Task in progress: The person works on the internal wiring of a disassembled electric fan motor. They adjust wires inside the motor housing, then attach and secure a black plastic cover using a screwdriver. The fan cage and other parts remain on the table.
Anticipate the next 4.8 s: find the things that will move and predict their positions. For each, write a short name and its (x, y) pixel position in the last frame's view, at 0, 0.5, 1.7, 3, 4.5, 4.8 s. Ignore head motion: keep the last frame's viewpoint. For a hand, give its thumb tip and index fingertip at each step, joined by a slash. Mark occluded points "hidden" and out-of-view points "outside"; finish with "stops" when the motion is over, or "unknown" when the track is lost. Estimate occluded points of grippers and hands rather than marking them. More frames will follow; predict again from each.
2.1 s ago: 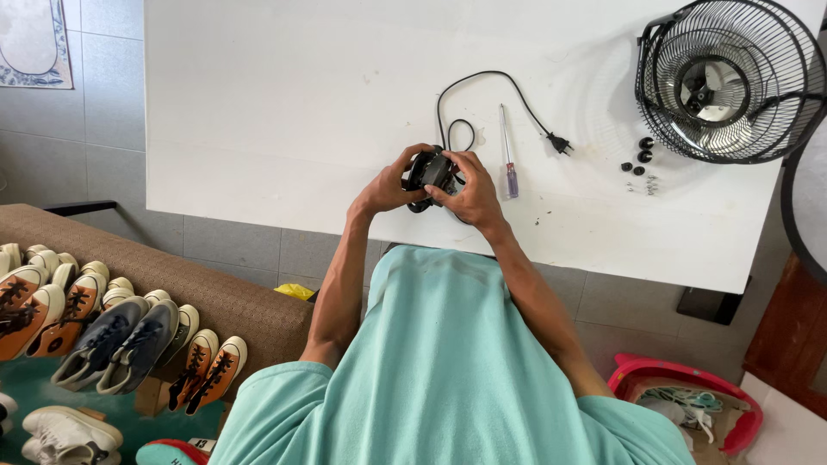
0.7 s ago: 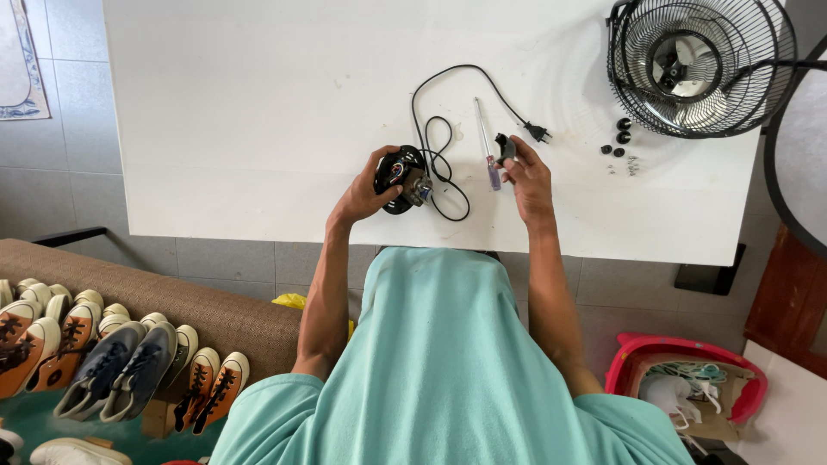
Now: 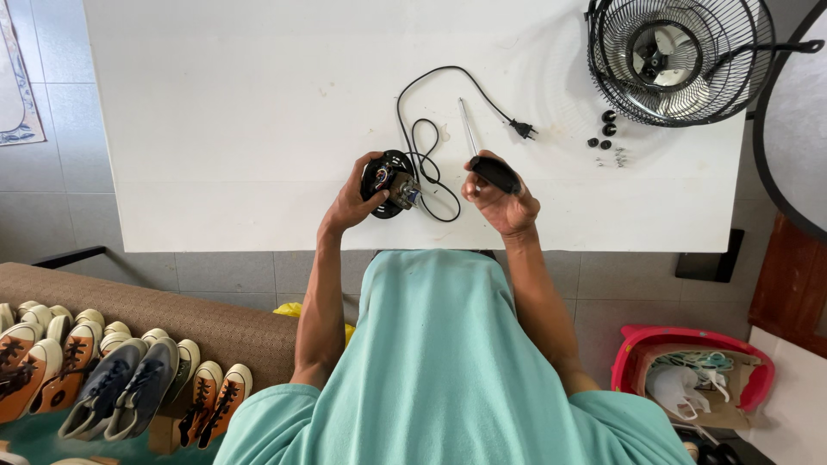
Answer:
round black fan motor housing with cord: (390, 185) (389, 186) (390, 187) (390, 185) (428, 214) (436, 219)
small black plastic cover: (495, 174) (487, 177) (470, 189) (571, 167) (560, 164) (560, 164)
left hand: (386, 194)/(379, 154) (385, 196)/(379, 155) (385, 196)/(378, 156) (386, 194)/(380, 154) (406, 222)/(419, 159) (409, 228)/(431, 159)
right hand: (522, 188)/(481, 153) (516, 188)/(471, 152) (446, 217)/(497, 142) (550, 173)/(588, 159) (477, 191)/(456, 176) (490, 201)/(468, 181)

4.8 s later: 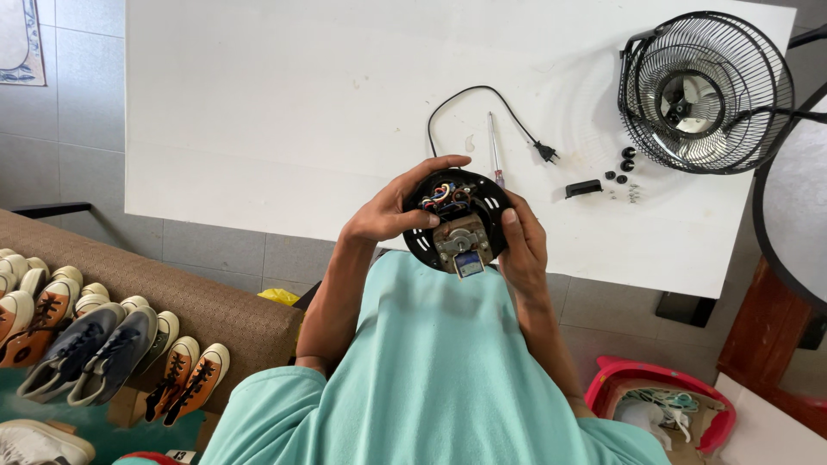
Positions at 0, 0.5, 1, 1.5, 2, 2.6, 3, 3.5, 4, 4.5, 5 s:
round black fan motor housing with cord: (456, 221) (474, 218) (478, 222) (477, 221) (474, 224) (471, 223) (473, 222) (479, 219) (480, 219) (482, 218) (487, 218)
left hand: (432, 226)/(462, 161) (447, 211)/(465, 176) (454, 214)/(468, 182) (452, 206)/(465, 187) (464, 229)/(456, 196) (458, 210)/(450, 197) (443, 200)/(458, 193) (452, 209)/(463, 189) (465, 207)/(462, 187) (448, 203)/(460, 181) (442, 202)/(454, 171)
right hand: (511, 211)/(491, 189) (533, 221)/(516, 195) (539, 228)/(521, 200) (537, 235)/(525, 204) (529, 241)/(523, 210) (524, 238)/(515, 209) (528, 234)/(519, 206) (537, 223)/(522, 196) (536, 222)/(521, 196) (538, 220)/(524, 194) (539, 211)/(520, 188)

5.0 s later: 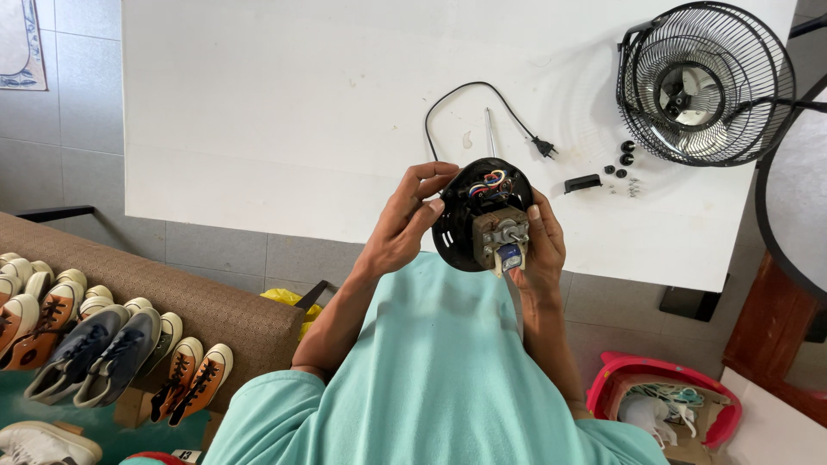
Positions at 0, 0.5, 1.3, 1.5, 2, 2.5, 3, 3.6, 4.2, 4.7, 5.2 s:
round black fan motor housing with cord: (483, 216) (485, 228) (494, 260) (494, 265) (502, 279) (510, 287) (513, 287) (512, 287) (513, 286) (513, 282) (510, 277)
left hand: (437, 201)/(450, 169) (469, 218)/(477, 180) (466, 250)/(494, 242) (468, 258)/(499, 245) (473, 257)/(491, 240) (489, 271)/(499, 249) (488, 273)/(498, 247) (491, 279)/(507, 243) (485, 276)/(502, 229) (489, 273)/(492, 233) (488, 266)/(492, 221)
right hand: (536, 207)/(516, 185) (542, 215)/(522, 187) (563, 245)/(540, 215) (562, 246)/(541, 215) (566, 241)/(531, 219) (562, 233)/(521, 221) (557, 230)/(513, 221) (548, 228)/(512, 225) (542, 224)/(506, 223) (543, 218)/(505, 215) (549, 215)/(508, 210)

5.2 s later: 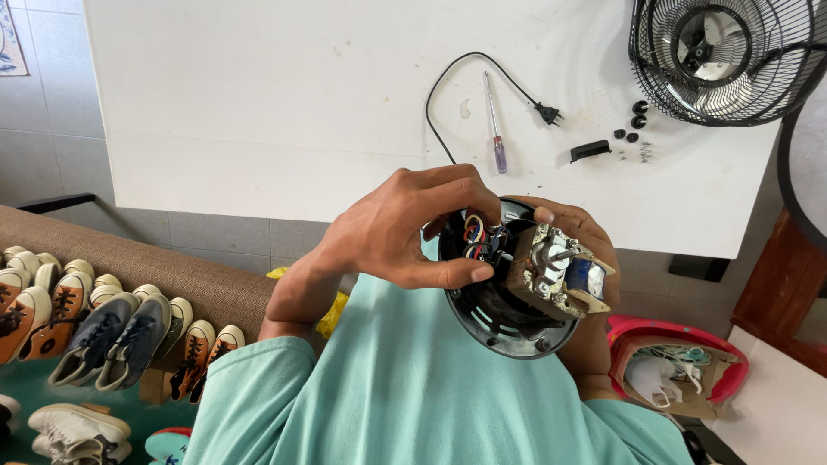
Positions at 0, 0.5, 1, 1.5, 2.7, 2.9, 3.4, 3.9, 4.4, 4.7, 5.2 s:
round black fan motor housing with cord: (513, 276) (502, 263) (491, 233) (476, 198) (465, 171) (464, 170) (458, 170) (457, 173) (453, 161) stops
left hand: (487, 271)/(491, 219) (468, 258)/(480, 184) (442, 231)/(449, 155) (440, 222)/(432, 135) (454, 214)/(433, 133) (457, 212)/(438, 137) (454, 210)/(441, 144) (454, 209)/(450, 150) (447, 188)/(432, 139) (441, 178)/(427, 139) (436, 173)/(426, 136)
right hand: (556, 204)/(512, 199) (557, 209)/(523, 193) (556, 196)/(524, 168) (544, 180)/(520, 147) (516, 165)/(504, 138) (510, 163)/(497, 139) (496, 156)/(483, 135) (494, 155)/(478, 147) (488, 148)/(480, 139) (490, 151)/(473, 157) (491, 156)/(475, 164)

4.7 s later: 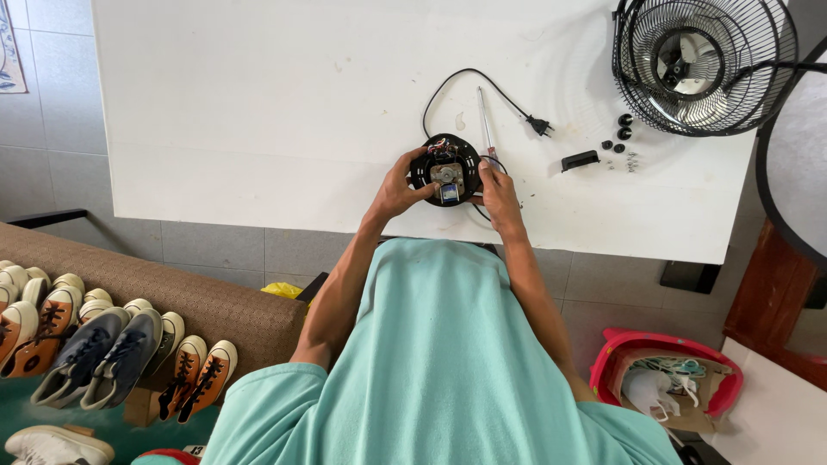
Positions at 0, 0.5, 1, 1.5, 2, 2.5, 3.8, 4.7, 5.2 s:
round black fan motor housing with cord: (445, 169) (443, 168) (444, 168) (443, 170) (443, 170) (443, 170) (424, 170) (429, 182) (429, 186)
left hand: (436, 187)/(423, 149) (432, 182)/(422, 147) (433, 181)/(417, 144) (406, 160)/(395, 132) (316, 158)/(325, 137) (369, 157)/(373, 139) (421, 179)/(408, 168) (434, 197)/(446, 186) (431, 209)/(448, 189)
right hand: (484, 161)/(467, 167) (484, 166)/(469, 174) (491, 165)/(480, 171) (503, 161)/(485, 165) (614, 183)/(586, 150) (528, 170)/(527, 159) (528, 163)/(491, 164) (473, 178)/(460, 165) (467, 183)/(463, 169)

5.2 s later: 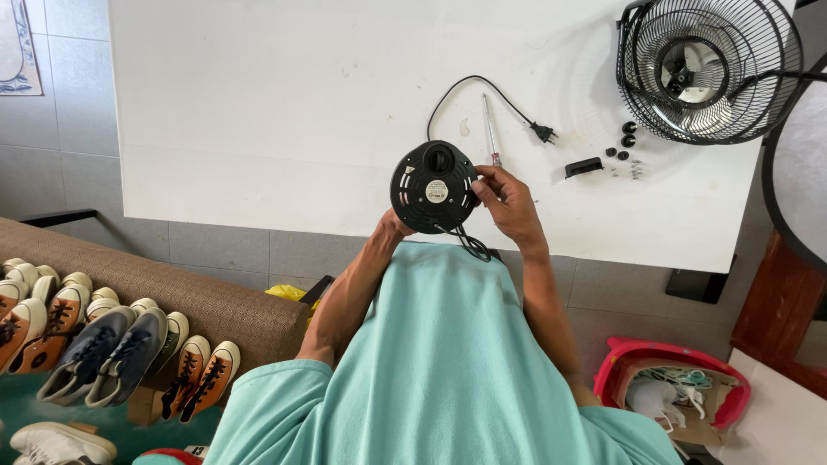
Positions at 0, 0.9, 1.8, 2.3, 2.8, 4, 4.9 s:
round black fan motor housing with cord: (434, 187) (447, 192) (445, 195) (443, 200) (443, 204) (460, 192) (460, 198)
left hand: (436, 211)/(452, 191) (450, 212)/(463, 200) (441, 228)/(455, 204) (441, 212)/(456, 199) (437, 232)/(452, 208) (445, 210)/(458, 169) (444, 218)/(457, 174)
right hand: (472, 184)/(468, 171) (456, 171)/(463, 164) (454, 180)/(462, 168) (457, 188)/(459, 175) (467, 189)/(463, 187) (481, 176)/(483, 180) (476, 186)/(484, 176)

